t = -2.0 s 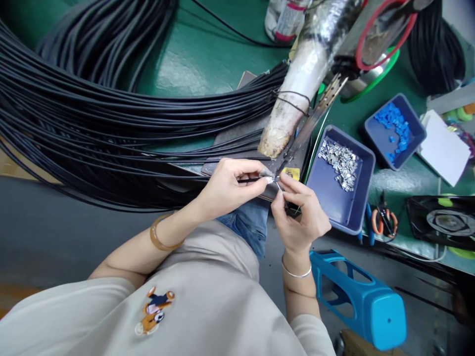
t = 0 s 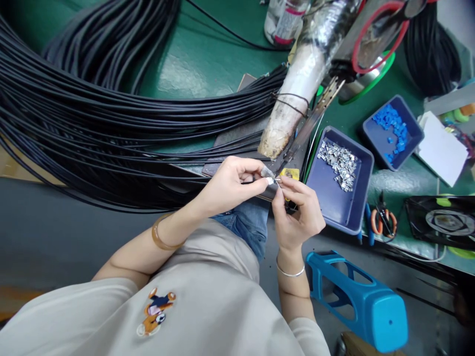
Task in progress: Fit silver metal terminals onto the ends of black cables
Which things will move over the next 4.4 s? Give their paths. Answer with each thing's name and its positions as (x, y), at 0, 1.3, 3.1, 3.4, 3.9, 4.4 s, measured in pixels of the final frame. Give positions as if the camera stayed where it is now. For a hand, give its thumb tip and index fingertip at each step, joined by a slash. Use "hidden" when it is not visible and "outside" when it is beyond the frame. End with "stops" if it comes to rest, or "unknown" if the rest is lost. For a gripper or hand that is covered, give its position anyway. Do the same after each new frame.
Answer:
black cable with stripped end: (251, 178) (251, 180) (248, 208) (234, 188) (246, 199) (251, 206)
thin solder wire: (313, 148) hidden (327, 209) (311, 176) (309, 166) (313, 163)
left hand: (273, 182)/(270, 189) (273, 180)/(273, 186) (268, 211)/(263, 216) (264, 204)/(259, 208) (265, 215)/(257, 206) (270, 221)/(257, 216)
right hand: (277, 192)/(278, 192) (277, 190)/(278, 190) (292, 218)/(300, 215) (306, 214)/(296, 211) (270, 203)/(267, 198) (274, 210)/(270, 208)

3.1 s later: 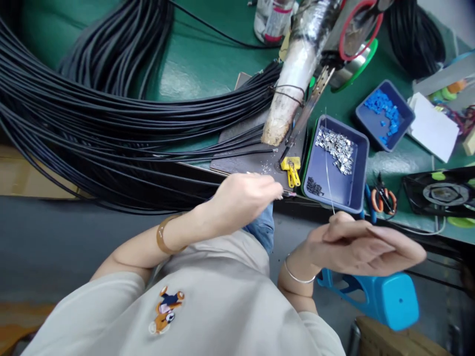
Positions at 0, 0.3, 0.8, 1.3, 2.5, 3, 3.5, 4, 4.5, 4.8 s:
black cable with stripped end: (256, 195) (243, 176) (254, 186) (260, 192) (253, 179) (259, 183) (259, 193) (263, 195) (262, 191) (256, 183)
thin solder wire: (329, 186) (312, 158) (309, 149) (313, 147) (317, 162) (304, 154) (304, 152) (314, 145) (308, 146) (308, 152)
left hand: (275, 196)/(270, 201) (272, 188)/(267, 193) (274, 197)/(265, 192) (278, 203)/(265, 201) (276, 181)/(268, 181) (279, 184)/(277, 188) (272, 188)/(275, 192) (274, 192)/(276, 191) (272, 190)/(271, 195) (280, 192)/(269, 194)
right hand: (298, 198)/(305, 196) (310, 192)/(301, 192) (276, 188)/(273, 185) (280, 194)/(277, 192) (309, 192)/(304, 193) (286, 182)/(282, 186) (283, 188)/(280, 189) (283, 191)/(281, 193) (280, 188)/(277, 192) (287, 186)/(284, 187)

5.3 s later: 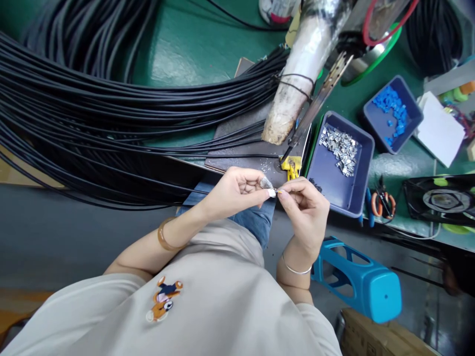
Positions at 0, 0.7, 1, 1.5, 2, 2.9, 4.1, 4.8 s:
black cable with stripped end: (255, 187) (254, 187) (254, 173) (255, 168) (257, 167) (251, 168) (255, 191) (252, 188)
left hand: (278, 200)/(266, 201) (275, 189)/(271, 191) (276, 172)/(263, 186) (283, 164)/(267, 180) (287, 165)/(267, 181) (280, 165)/(261, 180) (268, 187)/(274, 185) (272, 197)/(261, 200)
right hand: (280, 190)/(279, 195) (279, 189)/(278, 190) (302, 187)/(303, 187) (287, 174)/(286, 179) (286, 173)/(285, 178) (298, 176)/(299, 182) (276, 185)/(275, 187) (272, 191)/(272, 194)

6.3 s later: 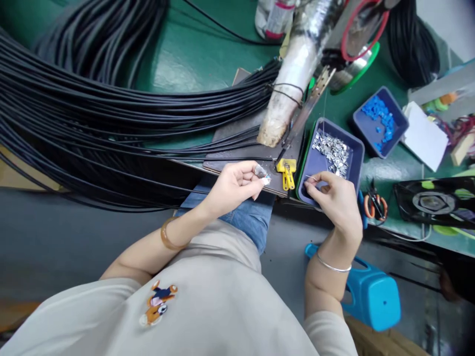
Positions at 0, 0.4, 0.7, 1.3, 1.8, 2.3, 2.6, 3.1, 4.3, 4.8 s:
black cable with stripped end: (249, 179) (250, 179) (249, 179) (248, 179) (248, 180) (249, 183) (249, 185) (249, 193) (249, 185) (247, 175)
thin solder wire: (326, 143) (329, 145) (327, 136) (290, 160) (290, 158) (290, 160) (289, 160) (289, 160) (331, 123) (332, 123)
small black plastic insert: hidden hidden (310, 183) (273, 180) (285, 180) (273, 183) (270, 184) (269, 192) hidden hidden
left hand: (270, 182)/(262, 184) (270, 183)/(262, 185) (271, 183)/(265, 185) (273, 182)/(261, 182) (269, 182)/(262, 184) (268, 187)/(262, 187) (264, 191)/(261, 189) (266, 196)/(259, 194) (273, 190)/(264, 192) (273, 178)/(262, 177)
right hand: (307, 185)/(306, 186) (306, 186)/(309, 187) (310, 184)/(312, 187) (277, 188)/(272, 177) (283, 185)/(283, 181) (275, 184)/(270, 184) (272, 185)/(268, 184) (271, 189)/(271, 195) (321, 158)/(327, 169) (322, 166)/(326, 171)

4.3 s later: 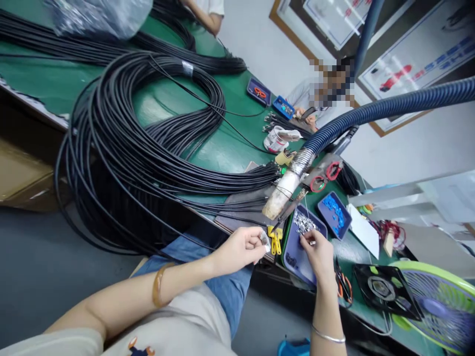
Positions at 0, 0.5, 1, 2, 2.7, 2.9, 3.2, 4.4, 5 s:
black cable with stripped end: (254, 244) (253, 236) stops
thin solder wire: (307, 210) (307, 209) (308, 211) (286, 228) (287, 226) (287, 225) (287, 226) (282, 236) (285, 228)
silver metal terminal: hidden hidden (302, 237) (271, 244) (272, 243) (272, 243) stops
left hand: (272, 252)/(264, 252) (272, 242)/(263, 239) (270, 244)/(264, 246) (268, 240)/(264, 243) (268, 242)/(263, 245) (268, 242)/(264, 244) (268, 241)/(263, 243) (268, 248)/(266, 246) (269, 243)/(264, 243)
right hand: (301, 232)/(305, 242) (302, 239)/(305, 244) (304, 240)/(306, 244) (273, 250)/(277, 252) (272, 251)/(275, 256) (272, 251)/(275, 256) (273, 249)/(276, 253) (270, 249)/(271, 245) (280, 250)/(283, 251)

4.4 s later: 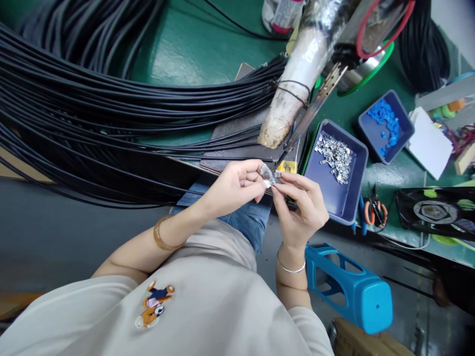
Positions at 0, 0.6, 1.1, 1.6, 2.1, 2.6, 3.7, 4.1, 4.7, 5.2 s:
black cable with stripped end: (252, 180) (249, 177) (251, 173) (252, 170) stops
thin solder wire: (291, 170) (295, 158) (297, 157) (287, 170) (286, 169) (285, 170) stops
left hand: (270, 189)/(266, 187) (270, 183)/(263, 184) (272, 180)/(265, 185) (271, 173)/(263, 183) (271, 171)/(265, 179) (273, 170)/(269, 178) (272, 170)/(265, 178) (270, 172)/(262, 180) (267, 173)/(261, 181) (270, 172)/(267, 181)
right hand: (275, 189)/(274, 185) (288, 189)/(292, 190) (276, 186)/(278, 189) (279, 183)/(280, 187) (277, 182)/(278, 186) (277, 181)/(278, 185) (277, 181)/(278, 184) (277, 180)/(279, 183) (278, 182)/(280, 185) (277, 180)/(277, 181)

